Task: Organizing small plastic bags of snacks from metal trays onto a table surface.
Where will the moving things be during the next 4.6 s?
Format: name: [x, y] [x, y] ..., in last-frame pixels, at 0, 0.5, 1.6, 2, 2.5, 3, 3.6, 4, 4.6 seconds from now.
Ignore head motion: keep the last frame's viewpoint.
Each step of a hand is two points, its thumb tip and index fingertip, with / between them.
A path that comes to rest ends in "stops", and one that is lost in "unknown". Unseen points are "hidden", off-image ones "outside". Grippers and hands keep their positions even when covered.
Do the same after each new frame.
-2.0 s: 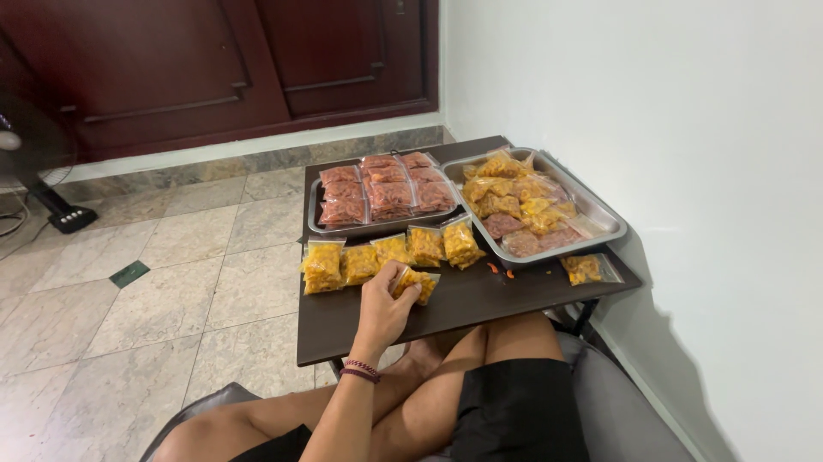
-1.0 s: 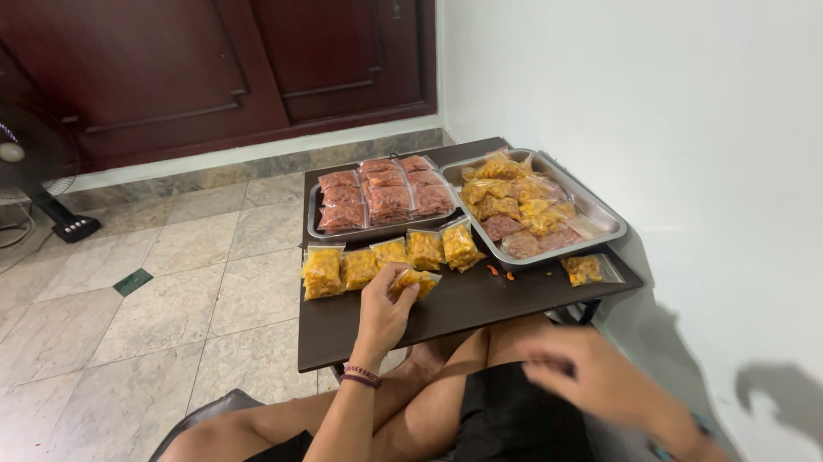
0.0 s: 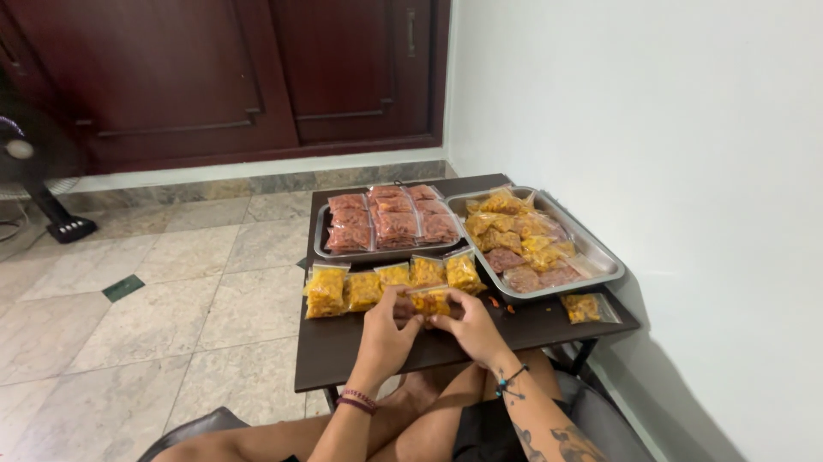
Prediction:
small zip bag of yellow-orange snacks: [430, 303] [429, 300] [420, 302] [418, 303] [427, 304] [429, 318] [429, 327] [427, 328] [423, 302]
right hand: [422, 320]/[427, 301] [424, 315]/[421, 297] [423, 308]/[425, 304] stops

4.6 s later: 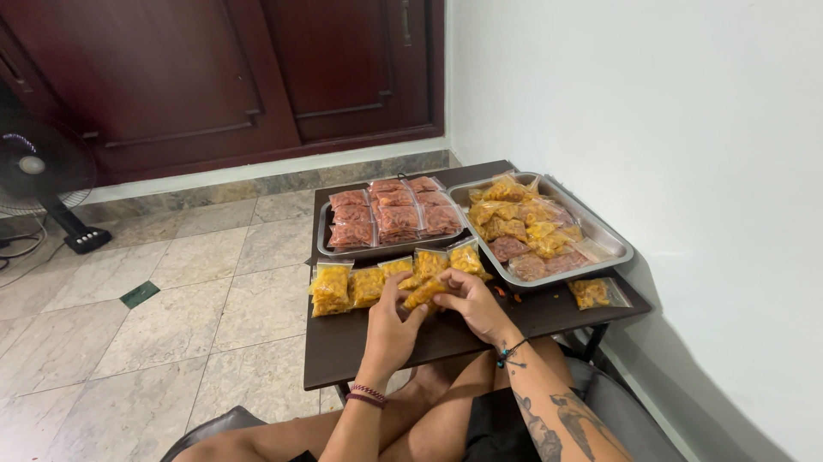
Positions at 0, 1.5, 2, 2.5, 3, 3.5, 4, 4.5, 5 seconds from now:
small zip bag of yellow-orange snacks: [426, 295] [426, 300] [430, 296] [430, 293] [426, 296] [423, 296] [429, 312] stops
left hand: [421, 306]/[412, 273] [418, 306]/[405, 266] [423, 305]/[407, 265] [419, 306]/[410, 268] [418, 304]/[407, 267] [412, 299]/[406, 274] [417, 298]/[414, 278] [422, 301]/[420, 302] [420, 303]/[416, 282]

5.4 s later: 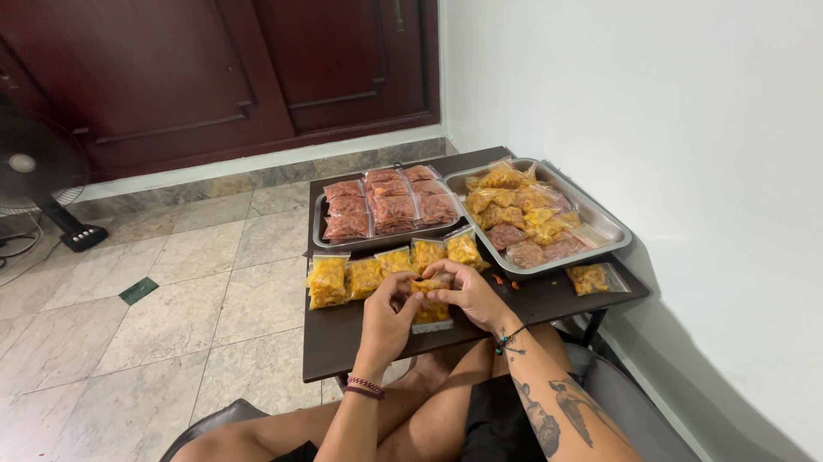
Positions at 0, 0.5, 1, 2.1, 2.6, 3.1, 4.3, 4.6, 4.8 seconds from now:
small zip bag of yellow-orange snacks: [430, 305] [431, 314] [430, 317] [425, 280] [420, 282] [422, 286] [424, 275] [431, 280] [432, 282]
left hand: [420, 295]/[418, 278] [419, 294]/[417, 278] [417, 292]/[422, 294] [419, 295]/[407, 265] [414, 294]/[407, 263] [416, 297]/[406, 259] [414, 294]/[403, 261] [419, 294]/[412, 269] [419, 294]/[418, 281]
right hand: [426, 298]/[423, 278] [427, 297]/[422, 281] [424, 297]/[423, 290] [422, 291]/[422, 273] [421, 296]/[424, 275] [425, 295]/[425, 277] [421, 295]/[422, 249] [421, 295]/[421, 265] [420, 286]/[426, 280]

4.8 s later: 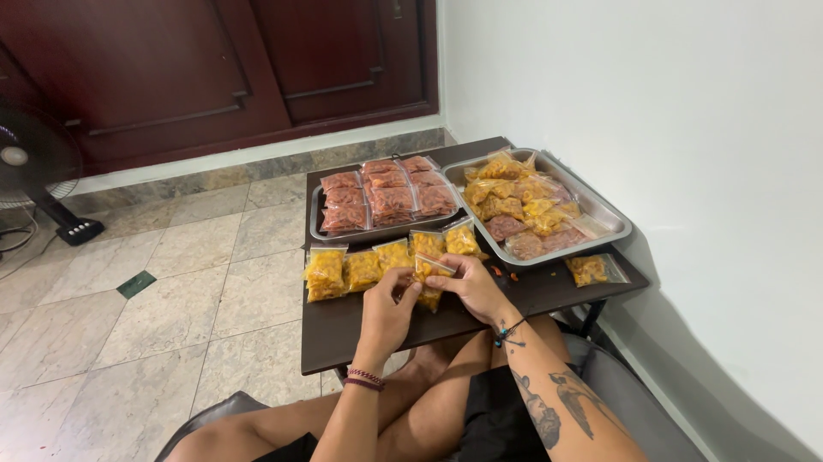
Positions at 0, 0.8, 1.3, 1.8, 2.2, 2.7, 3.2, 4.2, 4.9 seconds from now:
small zip bag of yellow-orange snacks: [431, 275] [418, 278] [415, 278] [415, 284] [426, 283] [423, 285] [421, 287] [421, 285] [429, 285]
left hand: [418, 286]/[416, 274] [415, 284]/[410, 263] [418, 290]/[411, 271] [408, 298]/[415, 280] [414, 291]/[402, 260] [414, 284]/[406, 261] [413, 283]/[411, 265] [410, 277]/[404, 262] [418, 286]/[415, 280]
right hand: [418, 278]/[425, 272] [419, 281]/[416, 261] [421, 280]/[424, 269] [428, 276]/[420, 251] [420, 286]/[416, 260] [427, 282]/[428, 273] stops

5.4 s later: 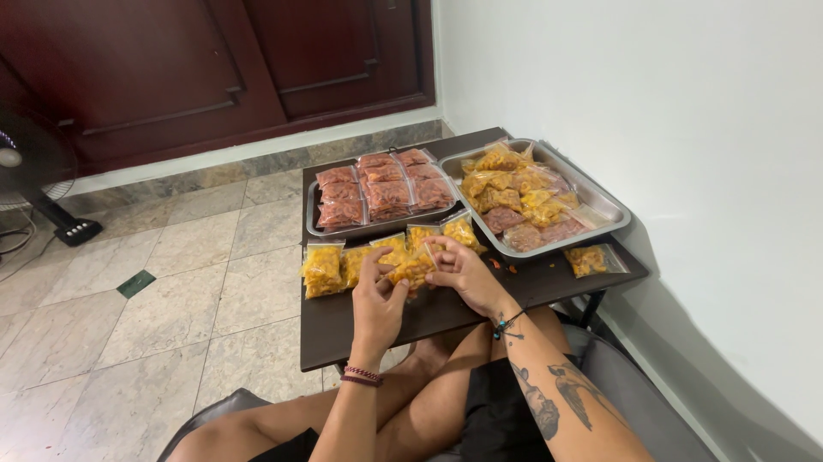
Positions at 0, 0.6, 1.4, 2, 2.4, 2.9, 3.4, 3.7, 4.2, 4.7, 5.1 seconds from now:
small zip bag of yellow-orange snacks: [410, 266] [393, 258] [355, 251] stops
small zip bag of yellow snacks: [545, 212] [545, 212] [545, 212] [545, 212] [545, 212] [553, 214] [546, 209] [539, 210] [542, 228] [525, 232] [527, 229]
small zip bag of yellow snacks: [535, 199] [535, 199] [535, 199] [540, 202] [543, 205] [548, 207] [550, 201] [544, 202] [547, 223] [532, 226] [530, 229]
left hand: [404, 281]/[394, 249] [382, 267]/[382, 261] [358, 259]/[355, 254] [393, 282]/[389, 275] [388, 287]/[388, 277] [389, 289]/[389, 280] [388, 292]/[388, 287] [388, 294]/[390, 290] stops
right hand: [423, 281]/[423, 240] [430, 263]/[430, 237] [430, 266]/[426, 240] [494, 197]/[489, 187] [538, 213]/[523, 200] [560, 199]/[558, 206] [560, 180]/[556, 181] [552, 188]/[553, 182] [541, 215]/[539, 210] [547, 224]/[537, 211] [546, 236]/[542, 229]

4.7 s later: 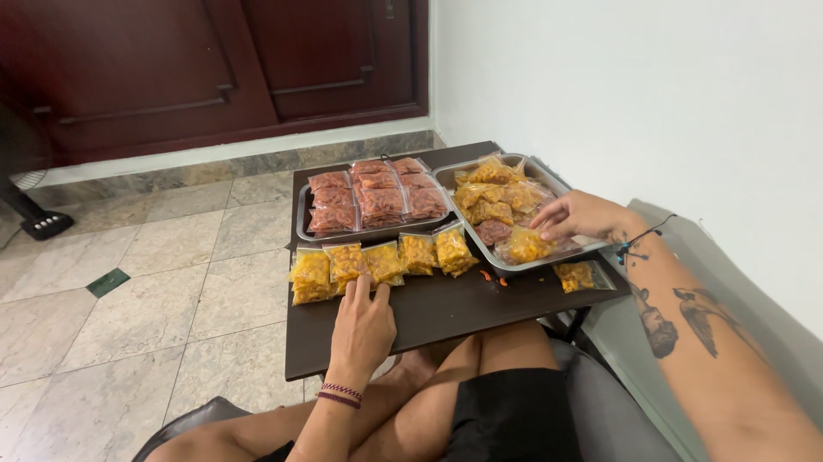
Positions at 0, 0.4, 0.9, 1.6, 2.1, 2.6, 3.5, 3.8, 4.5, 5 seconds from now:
small zip bag of yellow snacks: [527, 241] [524, 245] [513, 195] [401, 270] [407, 280] [410, 284] [418, 281] [421, 279] [409, 286] [410, 290]
left hand: [382, 305]/[383, 303] [382, 306]/[383, 304] [382, 304]/[384, 300] [405, 280]/[402, 274] [405, 288]/[403, 272] [406, 299]/[403, 287] [395, 290]/[393, 264] [400, 291]/[394, 266] [403, 282]/[397, 273] [396, 281]/[400, 298]
right hand: [541, 240]/[531, 227] [539, 252]/[535, 245] [533, 184]/[530, 190] [407, 280]/[404, 253] [412, 293]/[412, 275] [418, 283]/[413, 263] [421, 281]/[422, 241] [423, 274]/[420, 249] [418, 273]/[412, 268] [419, 279]/[419, 288]

